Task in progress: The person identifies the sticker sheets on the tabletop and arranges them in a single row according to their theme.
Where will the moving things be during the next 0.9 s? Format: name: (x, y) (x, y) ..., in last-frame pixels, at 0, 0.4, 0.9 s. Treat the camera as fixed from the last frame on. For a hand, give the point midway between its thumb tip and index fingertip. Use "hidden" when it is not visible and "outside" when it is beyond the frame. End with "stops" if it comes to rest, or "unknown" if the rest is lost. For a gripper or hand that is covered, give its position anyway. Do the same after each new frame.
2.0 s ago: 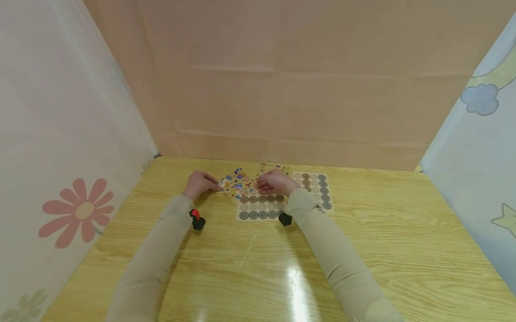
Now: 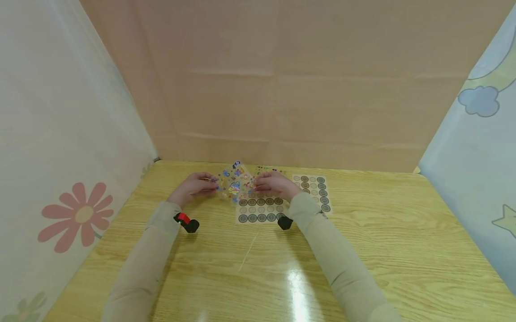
clear sticker sheet with blue and orange cartoon characters: (235, 183) (238, 187) (244, 205)
left hand: (218, 183) (219, 186) (227, 199)
right hand: (257, 182) (259, 184) (266, 195)

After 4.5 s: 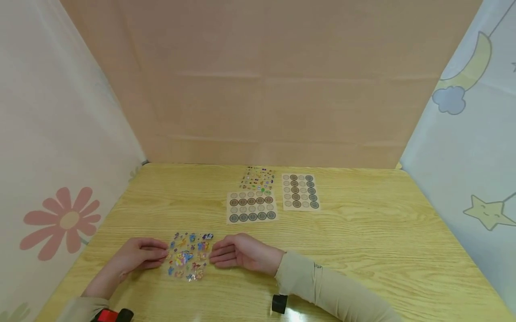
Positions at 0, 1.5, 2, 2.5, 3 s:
left hand: (168, 254) (166, 253) (177, 243) (197, 233) (219, 226)
right hand: (217, 250) (221, 248) (227, 238) (238, 225) (255, 211)

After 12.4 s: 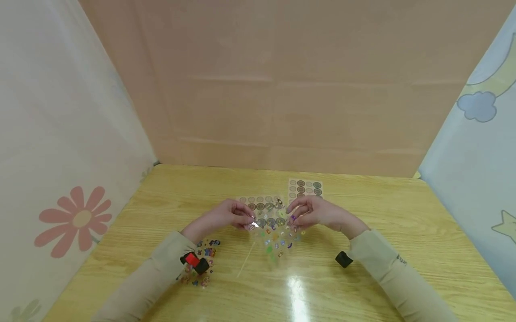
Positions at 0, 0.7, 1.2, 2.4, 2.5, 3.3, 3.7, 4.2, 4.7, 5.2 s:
clear sticker sheet with small colorful food icons: (273, 229) (278, 235) (267, 253) (246, 268) stops
left hand: (256, 223) (259, 232) (250, 250) (229, 264) stops
right hand: (295, 220) (295, 228) (291, 250) (274, 271) (274, 271) (274, 264) stops

